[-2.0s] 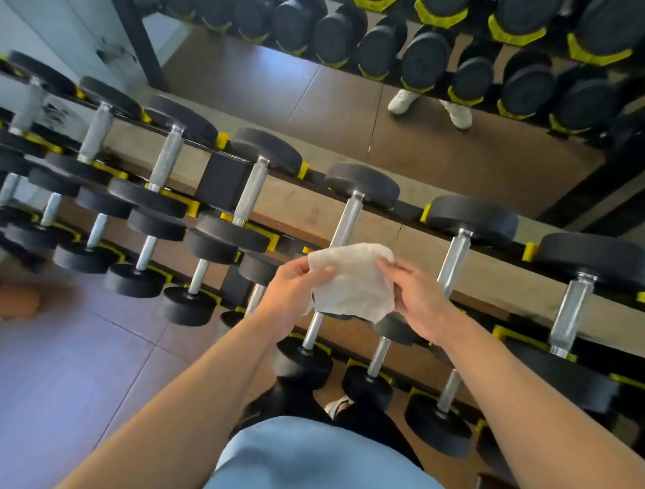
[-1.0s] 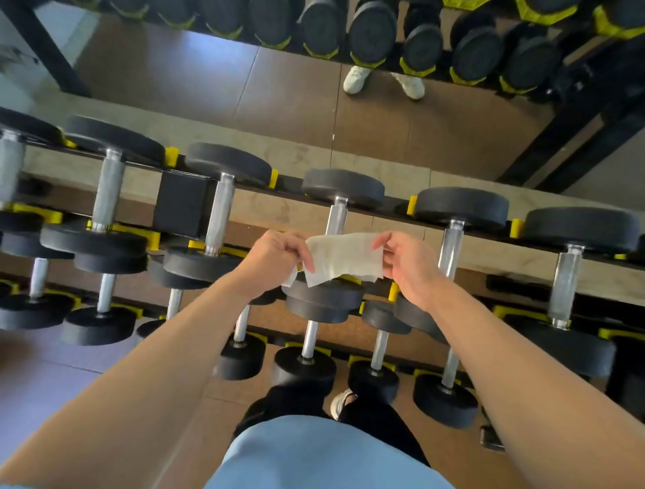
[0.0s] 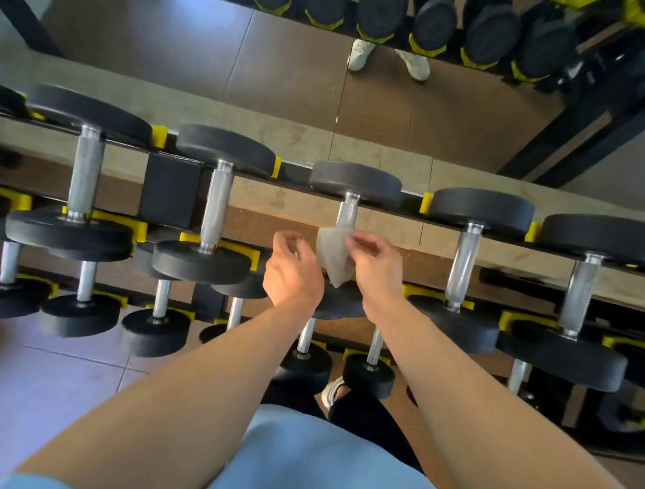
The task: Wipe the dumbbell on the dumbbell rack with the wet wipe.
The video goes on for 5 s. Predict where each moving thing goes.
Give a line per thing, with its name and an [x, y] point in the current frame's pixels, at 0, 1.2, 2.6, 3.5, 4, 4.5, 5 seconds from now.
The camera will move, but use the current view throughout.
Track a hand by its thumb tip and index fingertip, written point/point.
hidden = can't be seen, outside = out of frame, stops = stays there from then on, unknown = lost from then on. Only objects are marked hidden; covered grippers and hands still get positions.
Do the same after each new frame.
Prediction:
white wet wipe: [335, 254] [324, 255] [313, 206] [325, 247] [320, 255] [329, 268] [357, 220]
left hand: [295, 240]/[296, 236] [279, 239]/[283, 233] [280, 240]/[284, 234] [279, 240]/[283, 234] [281, 241]/[286, 235] [284, 240]/[290, 236] [289, 238]/[297, 239]
right hand: [346, 234]/[352, 232] [316, 243]/[308, 245] [335, 226]/[317, 212] [308, 217]/[310, 224] [313, 238]/[304, 242] [327, 274]/[323, 286] [353, 235]/[350, 222]

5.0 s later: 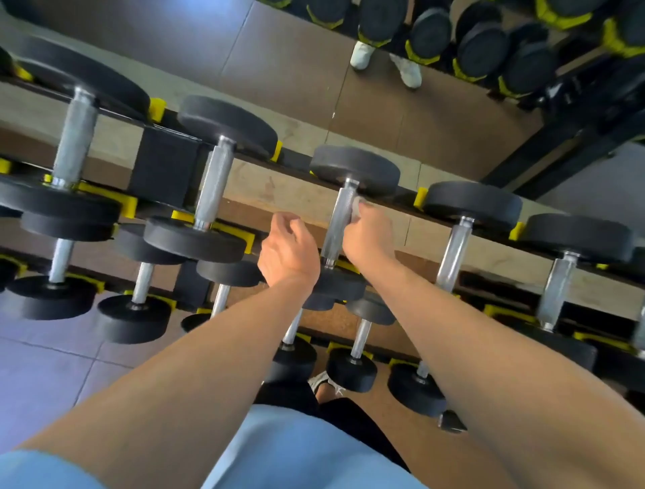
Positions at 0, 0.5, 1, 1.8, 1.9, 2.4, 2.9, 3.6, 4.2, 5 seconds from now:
white wet wipe: [356, 208] [340, 243] [342, 236] [346, 214] [315, 190] [310, 200] [319, 253] [528, 352] [544, 355] [510, 281]
small crumpled white wrapper: hidden hidden hidden hidden hidden hidden hidden hidden [515, 402] [425, 298]
left hand: [289, 219]/[296, 222] [290, 221]/[299, 224] [291, 220]/[298, 221] [289, 222]/[297, 220] [289, 222]/[296, 220] [286, 225]/[286, 216] [277, 230]/[279, 221] [517, 336]/[508, 332] [548, 333]/[529, 332] [438, 292]/[418, 279]
right hand: [351, 221]/[348, 210] [341, 235]/[347, 237] [353, 246]/[354, 242] [362, 221]/[357, 231] [356, 200]/[341, 186] [327, 198]/[311, 187] [321, 243]/[319, 257] [535, 353]/[525, 328] [562, 337]/[536, 334] [529, 270]/[520, 268]

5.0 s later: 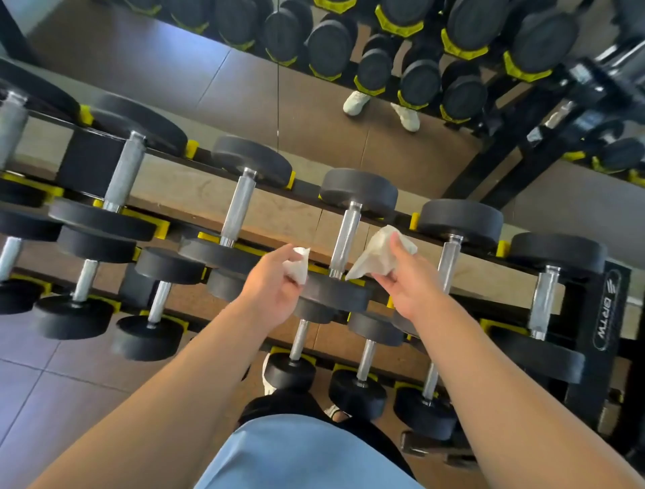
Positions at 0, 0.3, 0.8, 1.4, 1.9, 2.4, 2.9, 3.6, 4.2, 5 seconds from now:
white wet wipe: [380, 252] [362, 225] [334, 246] [334, 254] [337, 234] [338, 237] [331, 245] [336, 260] [383, 247] [357, 238]
small crumpled white wrapper: [297, 265] [288, 255] [275, 240] [276, 252] [271, 258] [272, 259] [271, 258] [272, 257] [279, 250] [290, 246]
left hand: [304, 257]/[296, 251] [287, 245]/[287, 243] [281, 240]/[283, 234] [293, 251]/[299, 244] [290, 253]/[297, 249] [291, 250]/[300, 249] [291, 250]/[298, 249] [292, 250]/[298, 249] [298, 244]/[303, 244] [306, 244]/[316, 249]
right hand: [388, 239]/[393, 242] [357, 218]/[371, 214] [346, 256]/[326, 246] [338, 256]/[333, 251] [345, 243]/[338, 240] [343, 245]/[341, 247] [332, 242]/[334, 239] [334, 260]/[325, 262] [386, 241]/[382, 245] [353, 249]/[353, 247]

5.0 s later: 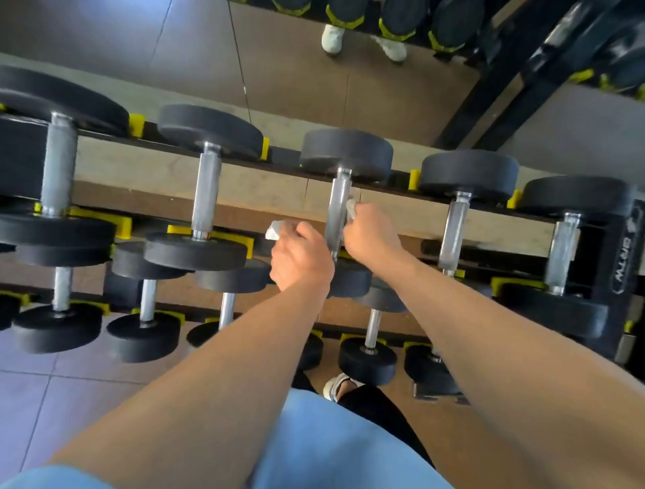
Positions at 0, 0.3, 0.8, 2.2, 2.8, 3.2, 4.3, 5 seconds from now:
white wet wipe: [351, 210] [367, 201] [370, 205] [324, 212] [323, 213] [366, 211] [413, 267] [540, 324]
small crumpled white wrapper: [274, 231] [275, 230] [273, 230] [261, 238] [262, 237] [265, 234] [318, 249] [489, 335]
left hand: [292, 226]/[304, 229] [292, 227]/[305, 230] [290, 226]/[303, 229] [278, 231]/[287, 227] [281, 231]/[290, 227] [284, 228]/[289, 222] [372, 257]/[358, 241] [509, 327]/[502, 319]
right hand: [347, 223]/[348, 220] [375, 199]/[376, 198] [380, 203]/[378, 202] [328, 219]/[325, 219] [325, 242]/[314, 240] [384, 191]/[381, 192] [433, 252]/[426, 244] [578, 297]/[536, 315]

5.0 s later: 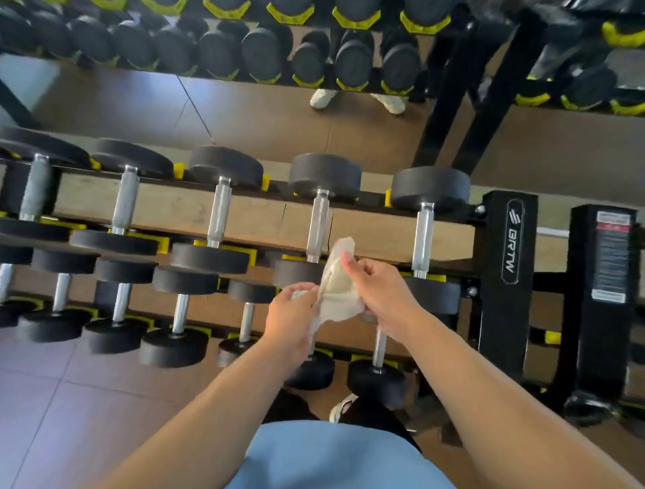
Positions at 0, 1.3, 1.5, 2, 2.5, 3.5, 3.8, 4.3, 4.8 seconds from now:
white wet wipe: [339, 283] [305, 241] [307, 241] [295, 234] [288, 243] [293, 211] [301, 232] [301, 247] [300, 250]
small crumpled white wrapper: [300, 295] [243, 213] [249, 210] [253, 219] [258, 223] [245, 251] stops
left hand: [319, 289]/[316, 283] [276, 217]/[256, 207] [279, 215]/[260, 205] [288, 216]/[268, 208] [283, 211]/[279, 216] [263, 239]/[264, 240] stops
right hand: [341, 251]/[338, 277] [325, 239]/[327, 243] [328, 228]/[330, 225] [296, 214]/[293, 214] [292, 227]/[295, 228] [303, 214]/[290, 214] [296, 221]/[301, 232] [305, 247]/[304, 253] [303, 247]/[306, 251]

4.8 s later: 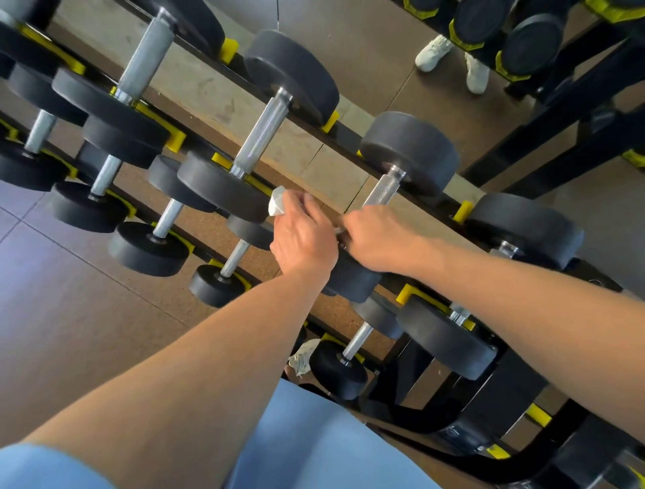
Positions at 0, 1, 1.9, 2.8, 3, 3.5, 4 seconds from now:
white wet wipe: [340, 232] [398, 192] [406, 211] [350, 227] [365, 183] [349, 188] [397, 241]
small crumpled white wrapper: [277, 202] [283, 202] [294, 200] stops
left hand: [301, 197]/[306, 203] [311, 194]/[311, 204] [320, 196]/[320, 206] stops
right hand: [345, 230]/[345, 235] [388, 198]/[384, 201] [412, 205]/[406, 205] [352, 231]/[335, 222] [377, 200]/[356, 179] [360, 193]/[350, 182] [391, 215]/[397, 227]

